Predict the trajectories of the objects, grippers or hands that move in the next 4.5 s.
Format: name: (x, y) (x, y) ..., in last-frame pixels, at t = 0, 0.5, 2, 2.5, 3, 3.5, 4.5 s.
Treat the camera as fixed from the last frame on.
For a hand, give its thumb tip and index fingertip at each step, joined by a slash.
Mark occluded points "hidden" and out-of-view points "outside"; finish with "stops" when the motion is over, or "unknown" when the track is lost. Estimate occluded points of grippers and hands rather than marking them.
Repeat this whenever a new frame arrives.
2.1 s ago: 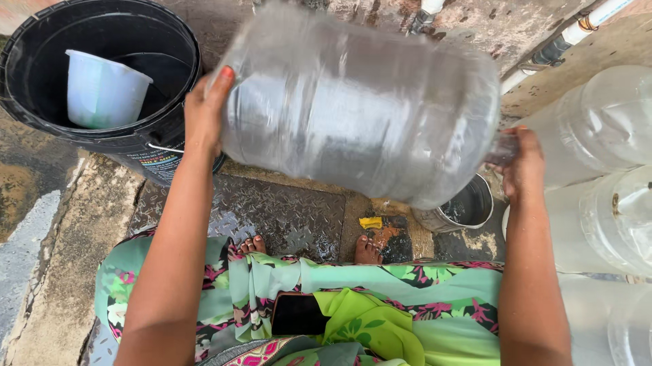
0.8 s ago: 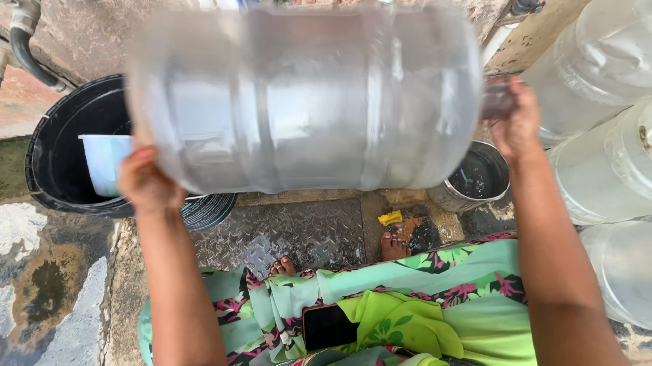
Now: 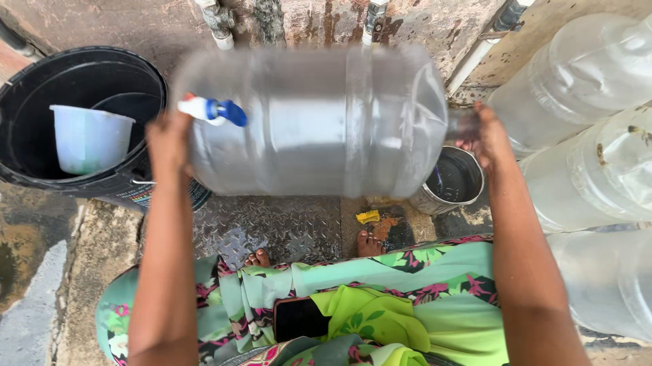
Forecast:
large clear plastic water jug with blue tap: (314, 122) (442, 66) (440, 74) (416, 61) (376, 4) outside (298, 30)
left hand: (185, 99)/(169, 108) (444, 96)/outside (424, 128)/(415, 109) (388, 131)/(384, 110) (314, 120)/(334, 119) (313, 136)/(331, 129) (231, 114)/(258, 115)
right hand: (477, 105)/(458, 112) (382, 136)/(362, 127) (401, 114)/(381, 104) (393, 123)/(393, 121) (345, 85)/(354, 79) (335, 80)/(347, 67) (330, 110)/(340, 97)

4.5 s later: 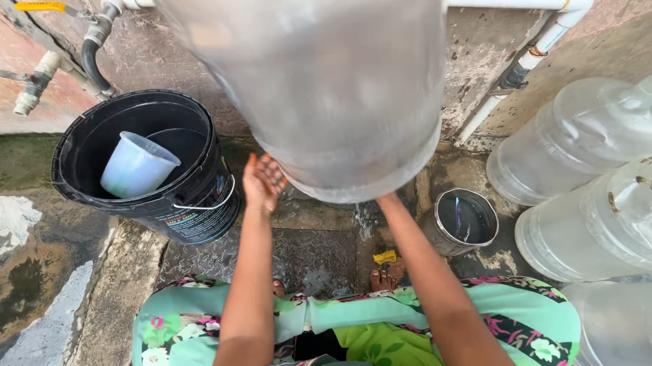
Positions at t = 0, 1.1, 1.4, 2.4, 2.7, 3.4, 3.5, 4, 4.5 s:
large clear plastic water jug with blue tap: (326, 81) (455, 110) (282, 108) (291, 117) (461, 101) (272, 126) (309, 127) (466, 112) (262, 122)
left hand: (261, 150)/(284, 153) (242, 108)/(262, 93) (191, 128)/(214, 100) (208, 128)/(238, 108) (256, 121)/(299, 87) (193, 123)/(222, 103) (198, 123)/(230, 95) (249, 116)/(255, 91) (219, 114)/(257, 98)
right hand: (351, 150)/(360, 140) (380, 171)/(379, 150) (351, 186)/(359, 158) (361, 174)/(376, 143) (370, 164)/(388, 142) (350, 182)/(367, 148) (356, 175)/(375, 145) (363, 176)/(382, 147) (341, 174)/(367, 139)

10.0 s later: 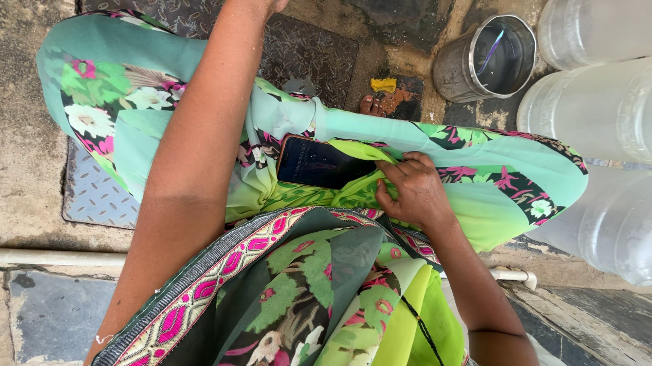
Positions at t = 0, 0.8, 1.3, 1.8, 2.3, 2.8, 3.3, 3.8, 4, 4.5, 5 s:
right hand: (381, 183)/(379, 164) (371, 184)/(363, 166) (366, 171)/(379, 168) (362, 167)/(372, 162) (354, 167)/(359, 159) (355, 171)/(359, 161) (407, 132)/(432, 108) (367, 60)/outside (385, 71)/outside (391, 68)/outside (324, 64)/outside

